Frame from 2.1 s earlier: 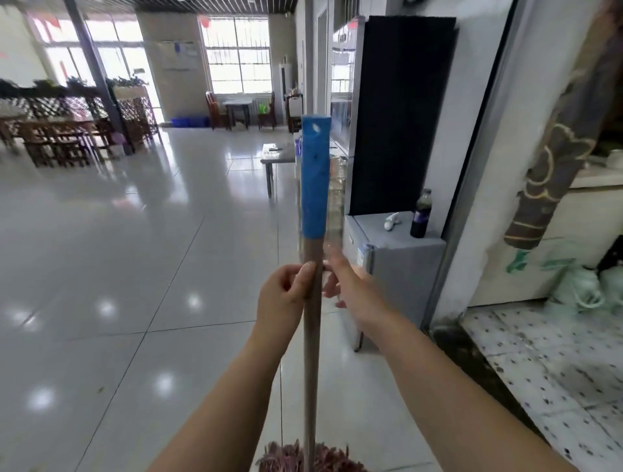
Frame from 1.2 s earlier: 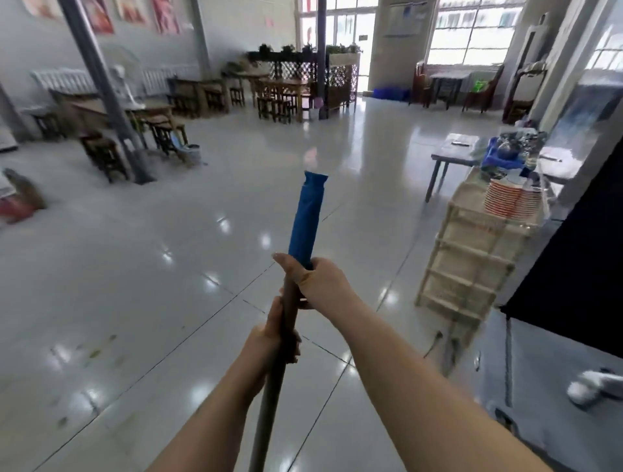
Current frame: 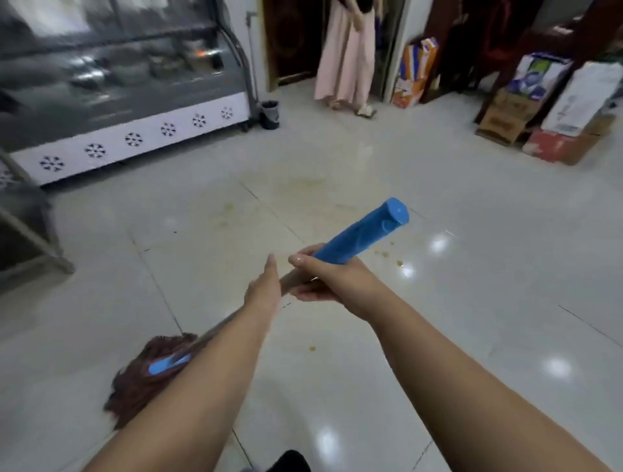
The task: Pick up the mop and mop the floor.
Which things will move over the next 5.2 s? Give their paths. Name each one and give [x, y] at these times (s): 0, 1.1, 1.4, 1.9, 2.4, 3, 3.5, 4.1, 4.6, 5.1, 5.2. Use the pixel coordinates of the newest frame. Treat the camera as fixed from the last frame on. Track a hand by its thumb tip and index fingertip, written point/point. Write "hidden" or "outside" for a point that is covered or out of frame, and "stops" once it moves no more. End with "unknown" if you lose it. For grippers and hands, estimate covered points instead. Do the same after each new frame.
string mop with blue-tipped wooden handle: [232, 318] outside outside outside outside outside [194, 397] [157, 242] [143, 236] [143, 388] [146, 467]
left hand: [269, 253]/[283, 268] outside outside outside unknown
right hand: [287, 261]/[293, 264] outside outside outside outside outside [189, 407]/[189, 416] [163, 252]/[161, 258] [149, 241]/[149, 248] [145, 415]/[151, 423] outside

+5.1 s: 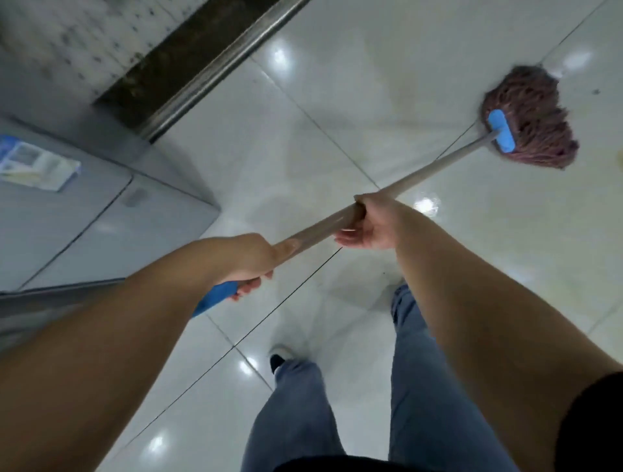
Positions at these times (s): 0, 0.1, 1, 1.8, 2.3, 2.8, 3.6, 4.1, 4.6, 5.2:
string mop with blue-tipped wooden handle: [386, 194] [297, 244] [545, 112] [280, 295] [414, 304] [545, 312] outside outside outside outside
left hand: [298, 246]/[265, 279] [190, 306]/[147, 351] [509, 140]/[489, 171] [203, 344]/[158, 382] unknown
right hand: [352, 199]/[343, 213] [271, 239]/[262, 255] [519, 122]/[513, 125] [317, 262]/[305, 270] unknown

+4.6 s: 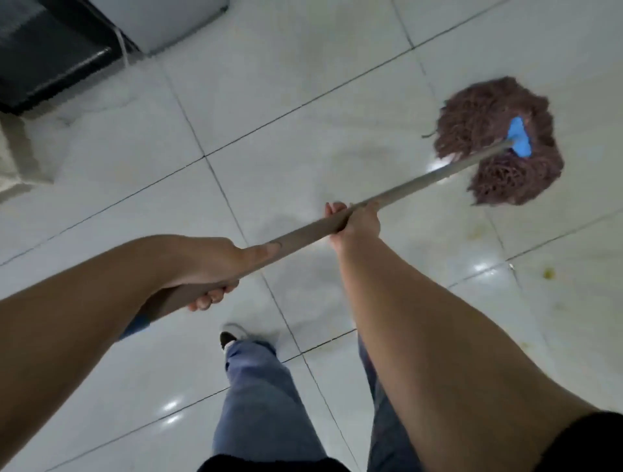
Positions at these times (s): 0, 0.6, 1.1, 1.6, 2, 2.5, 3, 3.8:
string mop with blue-tipped wooden handle: [341, 220] [550, 179] [203, 375] [146, 419] [468, 262] outside outside outside
left hand: [287, 243]/[235, 283] [520, 198]/[489, 228] [137, 425]/outside outside [429, 302]/[400, 347] outside outside outside
right hand: [372, 195]/[351, 205] [519, 180]/[519, 179] [232, 313]/[216, 328] [210, 344]/[185, 371] [476, 227]/[456, 236] outside outside outside

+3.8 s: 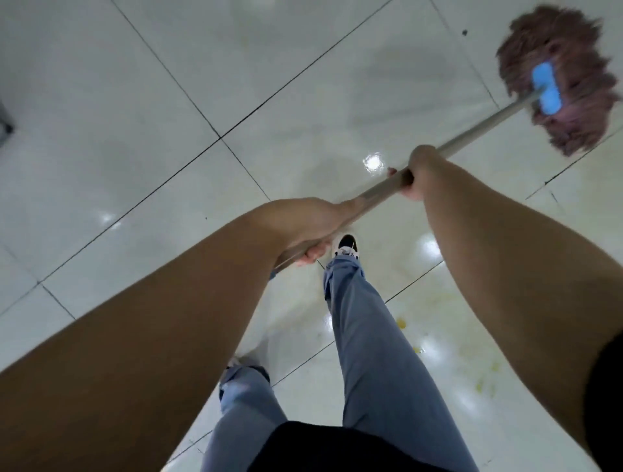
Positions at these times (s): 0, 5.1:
string mop with blue-tipped wooden handle: [399, 180] [515, 337]
left hand: [366, 198]/[331, 235] [474, 366]/[441, 398]
right hand: [412, 160]/[406, 167] [503, 303]/[492, 313]

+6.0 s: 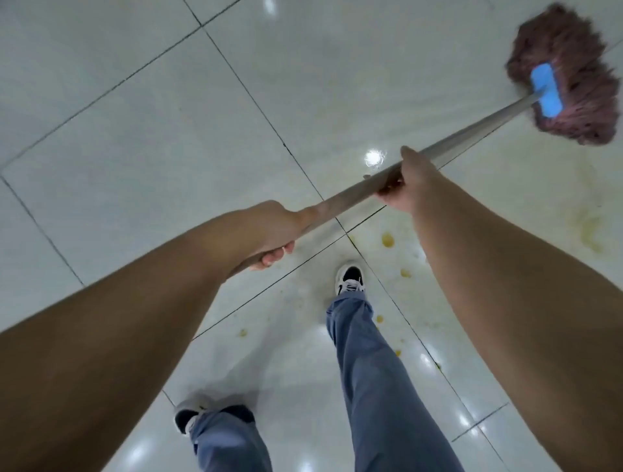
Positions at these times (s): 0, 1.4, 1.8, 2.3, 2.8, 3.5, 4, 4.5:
string mop with blue-tipped wooden handle: [387, 176] [218, 364] outside outside outside [253, 410] outside outside
left hand: [331, 205]/[288, 247] [148, 425]/outside outside unknown
right hand: [393, 149]/[388, 165] [267, 306]/[255, 311] [98, 421]/[99, 426] outside outside [288, 379]/[258, 372] outside outside

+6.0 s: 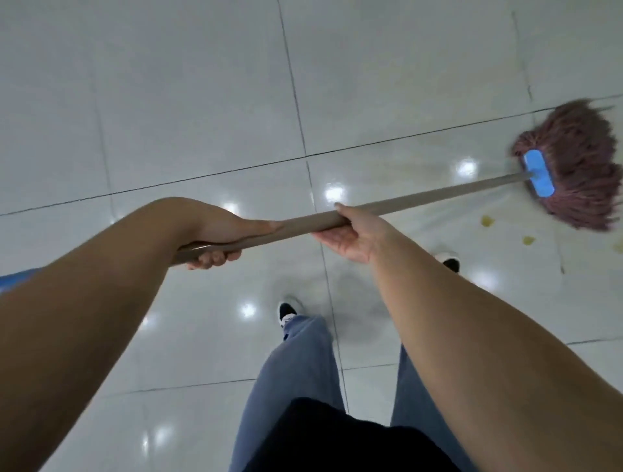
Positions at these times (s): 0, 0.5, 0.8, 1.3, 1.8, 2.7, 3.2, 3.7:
string mop with blue-tipped wooden handle: [331, 219] [186, 293] [337, 256] outside outside [530, 157] outside outside
right hand: [328, 206]/[324, 215] [186, 276]/[185, 273] [335, 237]/[346, 239] outside outside [531, 141]/[519, 147] outside outside

